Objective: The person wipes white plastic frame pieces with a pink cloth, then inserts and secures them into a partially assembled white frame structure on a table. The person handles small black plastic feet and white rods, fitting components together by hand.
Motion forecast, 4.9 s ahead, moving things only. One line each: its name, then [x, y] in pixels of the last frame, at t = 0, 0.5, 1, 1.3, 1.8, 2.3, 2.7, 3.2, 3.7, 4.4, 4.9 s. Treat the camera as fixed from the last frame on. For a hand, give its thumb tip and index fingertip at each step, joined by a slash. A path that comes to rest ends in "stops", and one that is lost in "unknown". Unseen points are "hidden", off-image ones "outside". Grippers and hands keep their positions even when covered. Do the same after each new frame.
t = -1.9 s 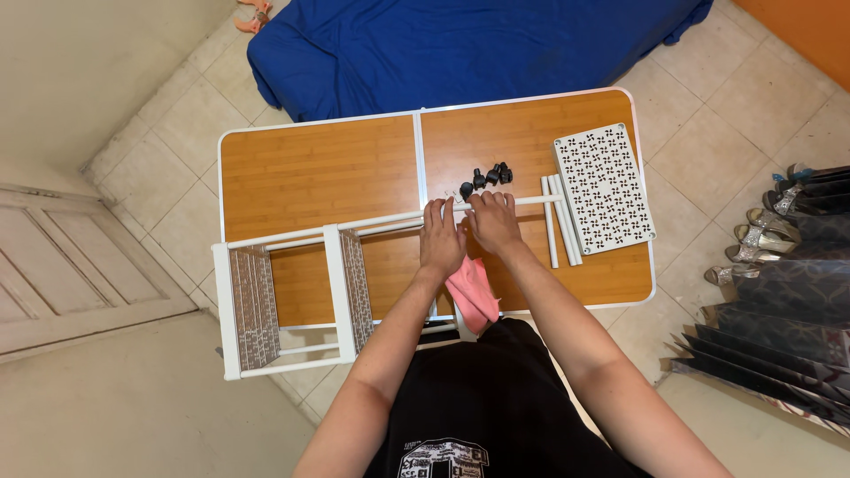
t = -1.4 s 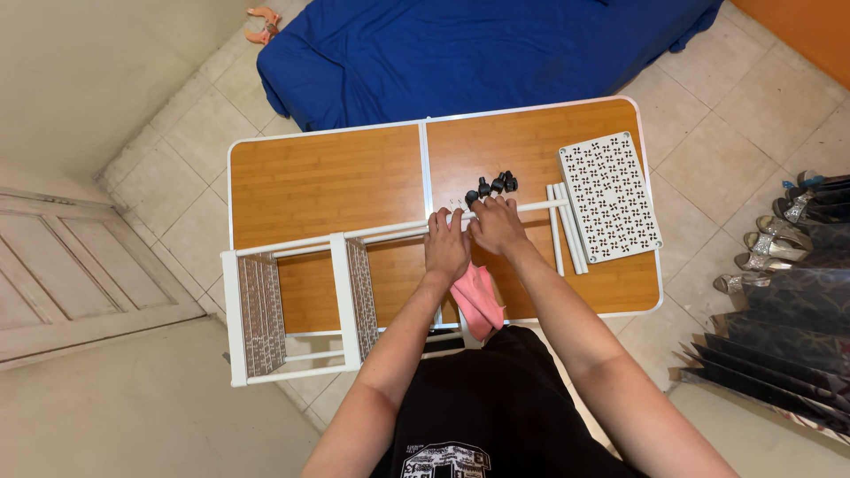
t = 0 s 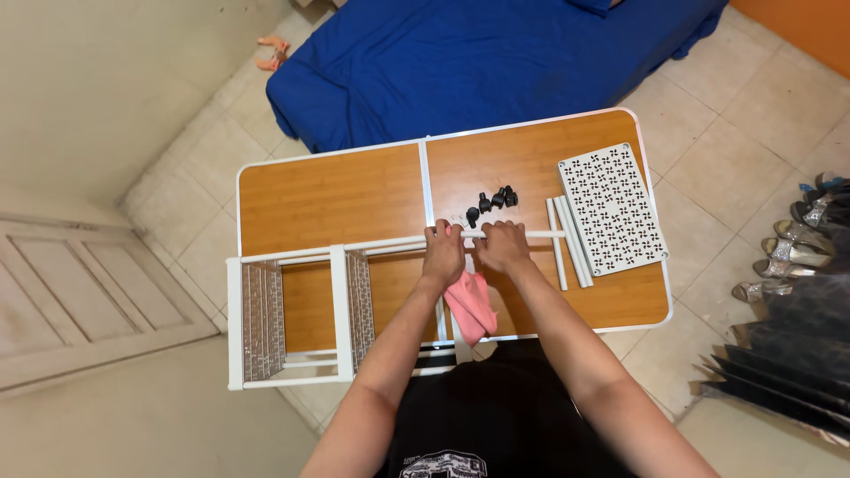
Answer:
right hand: [474, 239]/[484, 237] [467, 236]/[486, 235] [467, 234]/[483, 233] [468, 234]/[487, 237] [465, 236]/[489, 238] [467, 238]/[500, 246] [467, 233]/[491, 233] [468, 236]/[492, 232] [470, 237]/[483, 233] [468, 235]/[481, 233] [467, 239]/[480, 242]

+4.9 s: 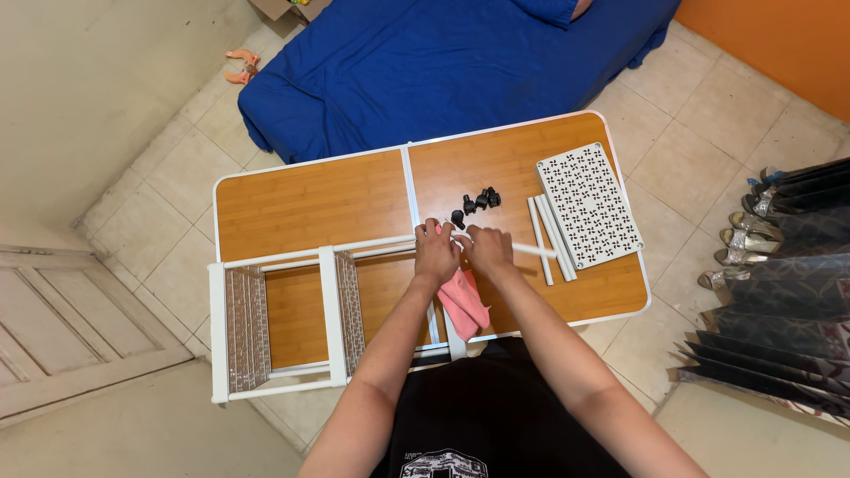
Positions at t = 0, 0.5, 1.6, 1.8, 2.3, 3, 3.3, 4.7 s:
white plastic rod: [507, 246] [503, 253] [505, 241] [508, 233] [505, 246] [502, 259] [509, 234] [489, 271]
left hand: [452, 245]/[453, 230] [451, 246]/[452, 231] [451, 245]/[452, 229] [450, 245]/[452, 227] [451, 245]/[450, 228] [452, 244]/[452, 229] [451, 243]/[452, 228] [419, 241]/[427, 220]
right hand: [457, 237]/[470, 240] [456, 239]/[467, 240] [458, 236]/[466, 236] [457, 235]/[469, 235] [456, 236]/[465, 236] [458, 238]/[466, 242] [456, 233]/[467, 235] [467, 275]/[465, 268]

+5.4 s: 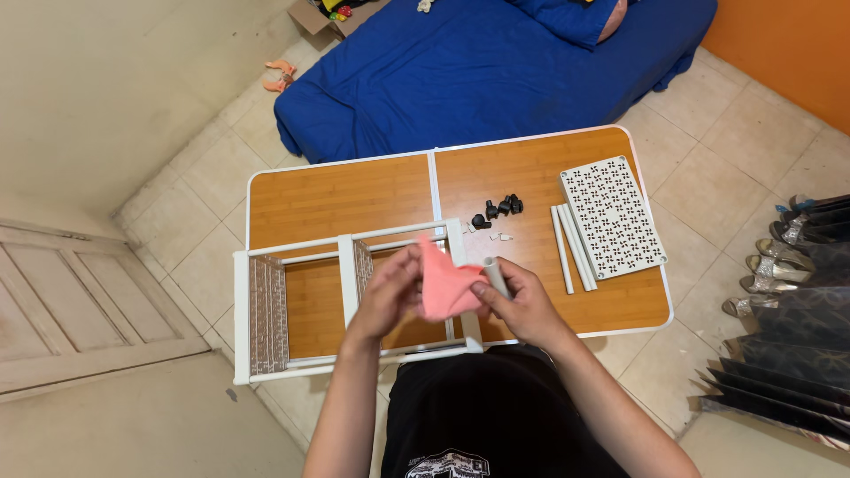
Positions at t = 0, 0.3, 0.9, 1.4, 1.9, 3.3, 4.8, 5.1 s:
white plastic rod: [499, 285] [515, 293] [519, 296] [492, 330] [437, 265] [425, 277] [500, 284] [509, 288]
pink cloth: [448, 283] [481, 306] [433, 314] [439, 286] [435, 282] [384, 267] [464, 346] [460, 331]
left hand: [417, 265]/[435, 263] [479, 318]/[487, 293] [425, 278]/[469, 285] [424, 245]/[446, 227] [414, 239]/[432, 226] [349, 236]/[378, 227] [509, 351]/[508, 328] [501, 331]/[496, 316]
right hand: [475, 285]/[477, 288] [490, 272]/[487, 273] [489, 272]/[490, 273] [462, 309]/[452, 290] [461, 307]/[454, 321] [468, 304]/[476, 297] [489, 262]/[484, 284] [517, 250]/[510, 275]

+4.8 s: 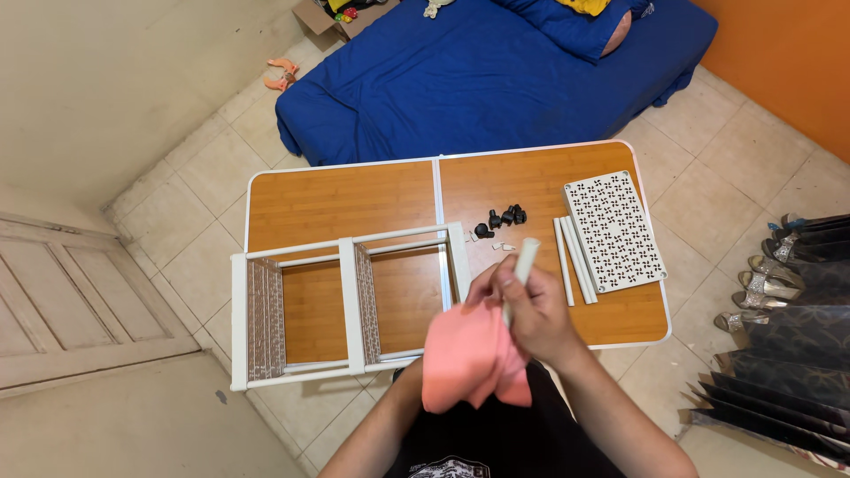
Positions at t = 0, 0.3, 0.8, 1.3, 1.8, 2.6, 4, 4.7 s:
white plastic rod: [511, 295] [521, 300] [481, 286] [418, 289] [432, 282] [418, 283] [453, 325] [425, 290]
pink cloth: [471, 356] [468, 341] [368, 278] [370, 273] [388, 266] [423, 296] [404, 283] [403, 284]
left hand: [519, 363]/[519, 340] [512, 343]/[507, 328] [368, 237]/[379, 249] [367, 241]/[353, 249] [341, 255]/[393, 237] [395, 251]/[413, 248] [466, 266]/[427, 259] [435, 254]/[432, 267]
right hand: [501, 272]/[494, 294] [531, 262]/[522, 286] [538, 291]/[512, 290] [461, 318]/[447, 294] [475, 313]/[469, 329] [459, 323]/[453, 331] [489, 401]/[491, 361] [460, 359]/[457, 315]

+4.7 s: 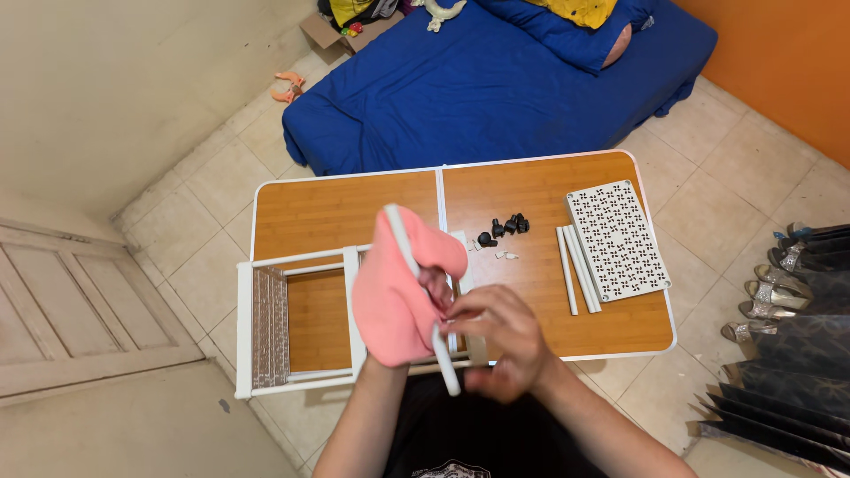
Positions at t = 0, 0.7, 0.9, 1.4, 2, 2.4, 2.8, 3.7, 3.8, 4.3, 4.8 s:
white plastic rod: [422, 295] [536, 283] [488, 315] [533, 283] [402, 283] [480, 263] [586, 274] [445, 319] [478, 339] [559, 281] [452, 271]
pink cloth: [401, 289] [464, 326] [455, 324] [437, 317] [383, 303] [435, 299] [455, 322] [399, 285] [438, 295] [433, 312] [431, 286]
left hand: [432, 259]/[430, 273] [500, 338]/[503, 319] [491, 325]/[492, 302] [472, 318]/[475, 288] [406, 282]/[406, 246] [478, 303]/[479, 261] [490, 334]/[503, 296] [415, 275]/[441, 248] [489, 300]/[489, 256] [477, 302]/[469, 239] [471, 280]/[429, 222]
right hand: [458, 363]/[455, 320] [584, 242]/[566, 238] [513, 274]/[500, 272] [593, 254]/[572, 248] [457, 347]/[472, 333] [516, 298]/[510, 283] [598, 261]/[583, 257] [498, 292]/[491, 259] [508, 284]/[502, 253] [611, 272]/[599, 264] [490, 338]/[505, 324]

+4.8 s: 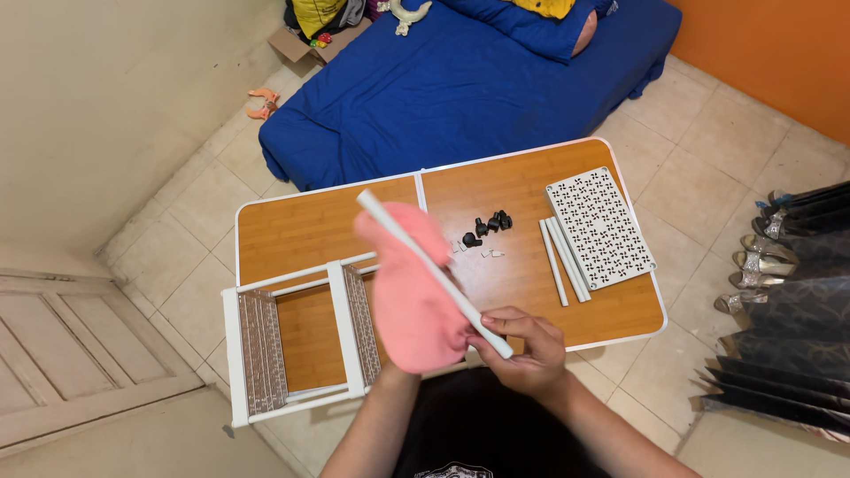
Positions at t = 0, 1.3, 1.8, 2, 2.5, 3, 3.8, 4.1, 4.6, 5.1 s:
white plastic rod: [436, 275] [571, 305] [465, 282] [453, 274] [449, 243] [560, 268] [550, 259] [546, 261] [529, 264] [535, 271]
pink cloth: [414, 292] [450, 292] [430, 280] [417, 280] [440, 282] [501, 315] [512, 319] [536, 322] [523, 328] [476, 361]
white plastic rod: [552, 263] [552, 263] [552, 263] [552, 263] [552, 263] [552, 263] [552, 263] [552, 263] [536, 266] [531, 270]
left hand: [454, 282]/[407, 228] [495, 315]/[466, 241] [459, 287]/[462, 257] [446, 278]/[447, 259] [457, 263]/[457, 256] [536, 349]/[530, 337] [524, 325]/[520, 315] [545, 333]/[541, 322] [530, 349]/[531, 337] [445, 380]/[469, 390]
right hand: [480, 338]/[494, 322] [575, 314]/[578, 295] [472, 325]/[471, 294] [488, 316]/[473, 277] [487, 320]/[488, 296] [534, 288]/[534, 281] [558, 285]/[558, 273] [558, 293]/[549, 276] [539, 309]/[526, 302] [522, 318]/[522, 294]

